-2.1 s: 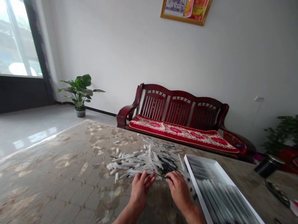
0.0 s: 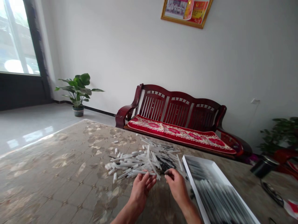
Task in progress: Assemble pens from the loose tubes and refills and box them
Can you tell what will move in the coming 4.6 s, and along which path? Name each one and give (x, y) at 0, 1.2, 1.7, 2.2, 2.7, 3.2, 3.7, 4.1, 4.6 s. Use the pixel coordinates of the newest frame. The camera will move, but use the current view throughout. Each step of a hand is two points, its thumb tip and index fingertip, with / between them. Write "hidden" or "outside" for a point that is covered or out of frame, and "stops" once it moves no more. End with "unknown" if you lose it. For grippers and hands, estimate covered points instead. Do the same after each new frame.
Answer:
translucent pen barrel: (146, 178) (148, 180) (149, 179) (150, 180) (151, 180) (151, 180) (153, 179) (144, 169) (145, 165)
small black pen tip: (166, 174) (159, 178) hidden hidden hidden hidden hidden hidden hidden
left hand: (151, 173)/(147, 174) (153, 175)/(149, 176) (153, 176)/(150, 176) (154, 176)/(151, 177) (155, 177)/(152, 178) (155, 177)/(152, 179) (157, 180)/(156, 179) (150, 172)/(151, 175) (146, 172)/(146, 167)
right hand: (166, 175)/(165, 175) (159, 177)/(160, 176) (161, 176)/(159, 184) (161, 176)/(159, 186) (160, 177)/(160, 186) (159, 178)/(159, 187) (159, 175)/(159, 192) (165, 177)/(164, 182) (177, 169)/(173, 167)

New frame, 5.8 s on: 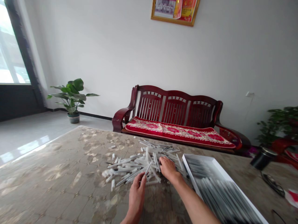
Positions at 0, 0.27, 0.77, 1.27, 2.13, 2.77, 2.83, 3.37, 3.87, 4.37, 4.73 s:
translucent pen barrel: (147, 170) (148, 171) (155, 175) (157, 174) (160, 179) (209, 178) (216, 186) hidden hidden hidden hidden
left hand: (146, 176)/(146, 174) (147, 177)/(148, 174) (151, 181)/(153, 177) (151, 181)/(153, 178) (153, 183)/(155, 181) (156, 187)/(156, 183) (156, 187)/(156, 184) (157, 188)/(156, 186) (158, 193)/(160, 192) (153, 197)/(159, 193) (142, 184)/(150, 173)
right hand: (162, 166)/(158, 164) (162, 163)/(160, 161) (164, 163)/(164, 164) (165, 164)/(165, 166) (164, 172)/(166, 175) (205, 173)/(206, 177) (212, 178)/(217, 182) (222, 187)/(219, 185) (206, 179)/(202, 180) (158, 175)/(157, 174) (157, 184)/(155, 186)

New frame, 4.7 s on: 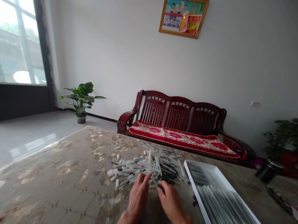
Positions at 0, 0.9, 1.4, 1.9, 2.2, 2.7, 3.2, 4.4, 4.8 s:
translucent pen barrel: hidden (143, 176) (141, 174) (141, 174) (142, 175) (147, 177) (145, 176) (149, 178) (149, 178)
thin black pen refill: hidden (179, 163) (167, 168) (156, 178) (156, 178) (160, 177) hidden hidden hidden
small black pen tip: hidden hidden hidden hidden hidden hidden (175, 175) (159, 177) (158, 178)
left hand: (144, 186)/(152, 175) (145, 170)/(146, 173) (143, 169)/(143, 171) (143, 168)/(143, 172) (145, 169)/(145, 173) (149, 172)/(148, 175) (147, 172)/(146, 172) (152, 175)/(150, 174) (152, 176)/(151, 176)
right hand: (159, 187)/(157, 189) (180, 168)/(179, 168) (172, 170)/(169, 170) (167, 182)/(161, 181) (168, 183)/(161, 183) (167, 178)/(162, 176) (177, 177)/(173, 176) (157, 179)/(157, 180) (158, 179)/(157, 180)

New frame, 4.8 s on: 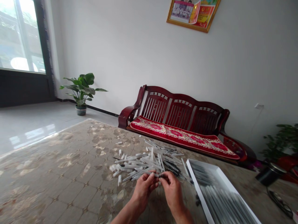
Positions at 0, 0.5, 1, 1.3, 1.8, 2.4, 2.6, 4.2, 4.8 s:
translucent pen barrel: (153, 176) (153, 178) (153, 179) (153, 179) (153, 179) (151, 178) (154, 178) (146, 163) (157, 173)
translucent pen cap: hidden hidden hidden hidden hidden hidden hidden (154, 174) (166, 169)
left hand: (156, 173)/(154, 173) (156, 174)/(155, 175) (157, 176)/(157, 176) (158, 176)/(157, 177) (158, 176)/(157, 178) (159, 178)/(158, 181) (161, 180)/(160, 183) (147, 169)/(148, 166) (152, 177)/(155, 174)
right hand: (161, 177)/(160, 177) (161, 175)/(159, 181) (161, 175)/(159, 185) (161, 176)/(160, 185) (161, 176)/(159, 184) (161, 176)/(159, 189) (162, 176)/(160, 193) (157, 179)/(152, 179) (170, 171)/(164, 168)

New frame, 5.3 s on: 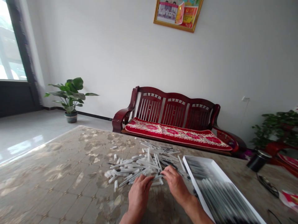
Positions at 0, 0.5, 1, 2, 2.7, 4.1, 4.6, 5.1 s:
translucent pen barrel: (156, 177) (161, 176) (190, 179) hidden hidden hidden hidden hidden
left hand: (151, 181)/(154, 179) (153, 181)/(155, 178) (153, 183)/(151, 178) (149, 177)/(149, 181) (154, 187)/(156, 192) (147, 181)/(151, 178) stops
right hand: (166, 177)/(158, 174) (164, 176)/(163, 169) (191, 167)/(190, 171) (196, 178)/(193, 178) (163, 182)/(160, 181) (185, 177)/(181, 177) (186, 180)/(183, 181) (188, 181)/(184, 182)

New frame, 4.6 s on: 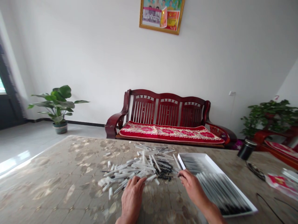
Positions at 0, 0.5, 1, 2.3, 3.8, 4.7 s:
translucent pen barrel: (142, 179) (143, 179) (154, 186) (145, 183) (154, 181) (157, 186)
thin black pen refill: (174, 177) (175, 178) (171, 182) hidden hidden hidden
small black pen tip: hidden hidden hidden (171, 176) (162, 176) (163, 186)
left hand: (142, 183)/(147, 179) (143, 184)/(147, 179) (148, 191)/(155, 186) (147, 185)/(151, 183) (148, 186)/(152, 186) (148, 190)/(153, 187)
right hand: (180, 177)/(178, 179) (182, 178)/(179, 179) (178, 181)/(176, 183) (174, 178)/(170, 178) (160, 175)/(161, 176) (163, 180)/(164, 191)

